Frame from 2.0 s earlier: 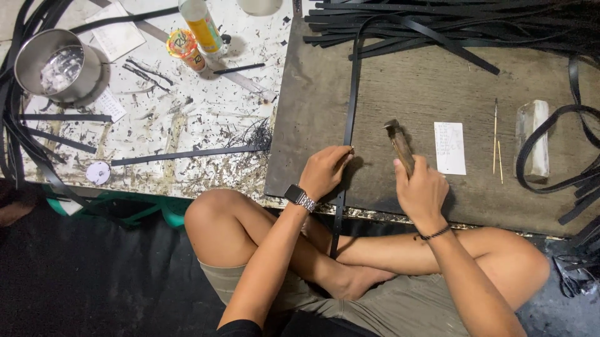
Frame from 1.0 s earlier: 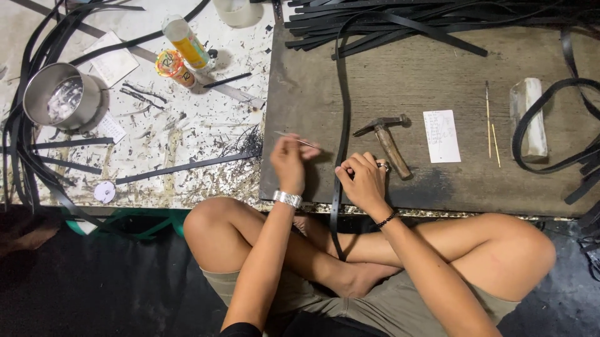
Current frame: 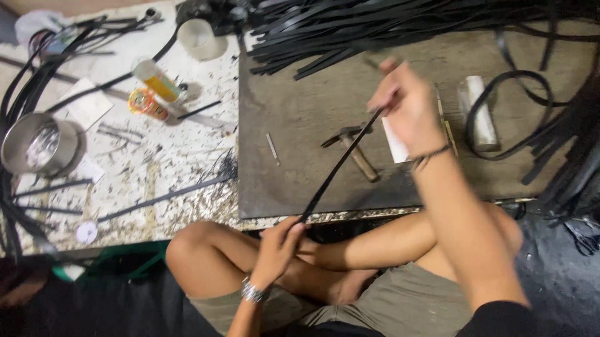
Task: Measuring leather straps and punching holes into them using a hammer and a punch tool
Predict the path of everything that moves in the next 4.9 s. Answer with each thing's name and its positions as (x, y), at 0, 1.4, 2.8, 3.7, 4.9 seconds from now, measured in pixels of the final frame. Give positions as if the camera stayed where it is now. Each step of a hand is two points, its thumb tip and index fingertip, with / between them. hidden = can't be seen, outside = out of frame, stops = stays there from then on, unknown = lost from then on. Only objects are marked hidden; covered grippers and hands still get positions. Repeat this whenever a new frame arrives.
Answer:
black leather strap: hidden hidden (566, 138) (453, 175) (399, 180)
left hand: (301, 227)/(307, 224) (327, 77)/(327, 64) (487, 198)/(494, 183) (329, 197)/(332, 198) (290, 198)/(284, 193)
right hand: (405, 67)/(388, 69) (459, 52)/(460, 44) (536, 164)/(539, 180) (380, 202)/(377, 196) (428, 186)/(425, 176)

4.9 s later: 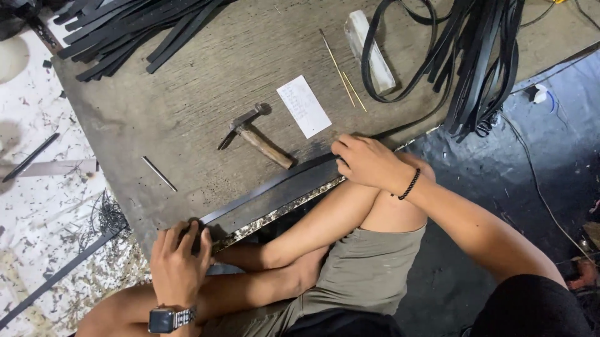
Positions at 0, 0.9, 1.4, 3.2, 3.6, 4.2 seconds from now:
black leather strap: (314, 164) (349, 144) (349, 144) (388, 121) (373, 150) (305, 190)
right hand: (343, 159)/(338, 149) (433, 98)/(441, 101) (443, 96)/(444, 90) (455, 69)/(467, 54) (375, 93)/(378, 96) (315, 147)/(317, 147)

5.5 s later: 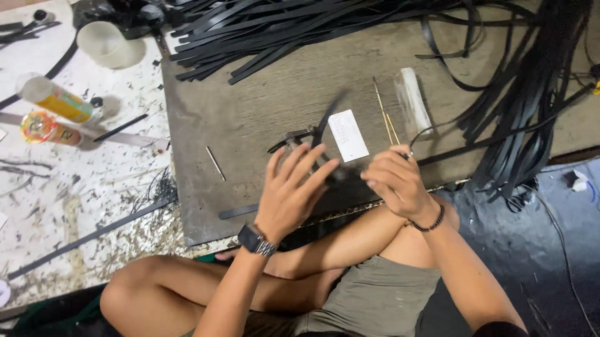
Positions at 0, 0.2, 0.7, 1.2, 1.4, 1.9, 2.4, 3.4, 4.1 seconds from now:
black leather strap: (441, 156) (441, 156) (372, 168) (352, 174) (353, 173) (348, 179) (352, 179) (356, 172) (364, 158)
black leather template strap with holes: (352, 172) (358, 178) (362, 169) (351, 180) (357, 180) (357, 184) (360, 184) (359, 182) (371, 177)
left hand: (324, 179)/(334, 159) (336, 182)/(327, 170) (271, 192)/(258, 196) (250, 202)/(249, 194) (252, 206)/(253, 195) (256, 206)/(254, 195) (254, 207)/(254, 195) (260, 203)/(258, 194) (260, 200)/(259, 194)
right hand: (367, 177)/(363, 174) (385, 180)/(380, 175) (420, 148)/(423, 154) (397, 162)/(399, 163) (398, 164)/(400, 164) (404, 168)/(403, 165) (410, 167)/(409, 164) (392, 168)/(392, 166) (412, 141)/(413, 141)

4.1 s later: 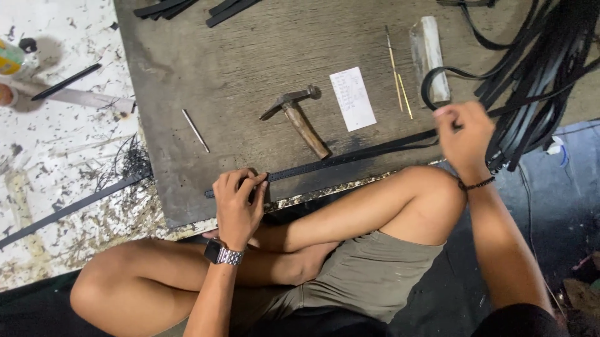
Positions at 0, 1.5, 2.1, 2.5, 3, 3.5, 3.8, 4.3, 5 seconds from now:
black leather strap: (398, 142) (416, 139) (410, 140) (392, 147) (383, 150) (389, 150) (388, 147) (395, 145) (395, 145)
black leather template strap with holes: (380, 151) (398, 144) (390, 148) (383, 152) (358, 158) (356, 163) (356, 161) (363, 159) (361, 158)
short yellow marking stick: (405, 95) (405, 95) (405, 95) (405, 95) (408, 86) (310, 165) (289, 173) (299, 167) (290, 169)
right hand: (439, 116)/(440, 115) (506, 103)/(506, 110) (452, 148)/(457, 145) (409, 114)/(413, 118) (410, 106)/(417, 78) (313, 173)/(305, 167) (283, 178)/(280, 170) (290, 172)/(285, 169) (265, 173)/(267, 176)

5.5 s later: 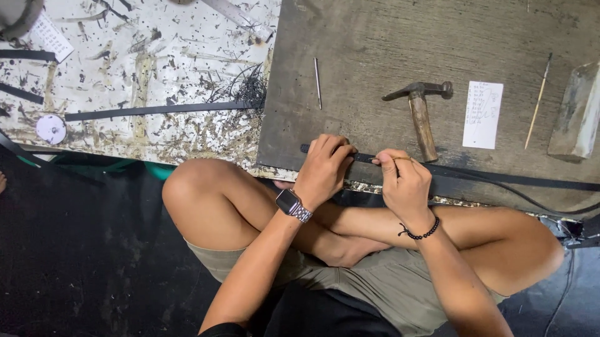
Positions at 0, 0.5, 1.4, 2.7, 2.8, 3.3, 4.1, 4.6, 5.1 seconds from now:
short yellow marking stick: (397, 158) (398, 158) (413, 168) (424, 166) (424, 166) (422, 169) (438, 173) (433, 173) (425, 173)
left hand: (353, 156)/(353, 152) (354, 157)/(354, 152) (369, 166)/(371, 153) (376, 163)/(377, 155) (379, 166)/(379, 154) (387, 165)/(385, 157) (388, 165)/(387, 157) (396, 167)/(396, 160) (396, 168)/(396, 162)
right hand: (383, 152)/(378, 161) (379, 151)/(376, 160) (398, 159)/(390, 163) (413, 160)/(402, 164) (412, 159)/(403, 163) (405, 162)/(399, 166) (424, 164)/(413, 167) (417, 165)/(409, 169) (408, 165)/(404, 171)

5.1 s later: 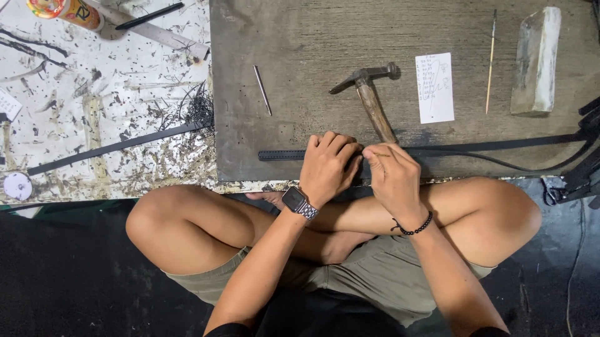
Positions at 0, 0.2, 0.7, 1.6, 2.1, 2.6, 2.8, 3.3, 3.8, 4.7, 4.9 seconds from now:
black leather template strap with holes: (447, 154) (447, 152) (446, 153) (449, 154) (456, 153) (455, 154) (455, 153) (462, 152) stops
short yellow marking stick: (383, 154) (404, 154) (400, 154) (417, 153) (418, 153) (409, 158) (408, 153) (436, 151) (436, 151) (421, 153) (422, 151)
left hand: (360, 154)/(358, 147) (358, 154)/(357, 146) (366, 158)/(363, 146) (370, 156)/(367, 149) (379, 156)/(375, 148) (379, 156)/(376, 148) (378, 157)/(376, 149) (380, 156)/(376, 148) (386, 157)/(383, 148) stops
right hand: (368, 149)/(367, 156) (388, 149)/(381, 154) (388, 149)/(382, 155) (405, 148)/(396, 155) (405, 148)/(396, 154) (394, 150)/(390, 159) (391, 149)/(389, 159) (425, 145)/(414, 152) (426, 145)/(413, 152) (401, 147)/(399, 154) (410, 146)/(404, 152)

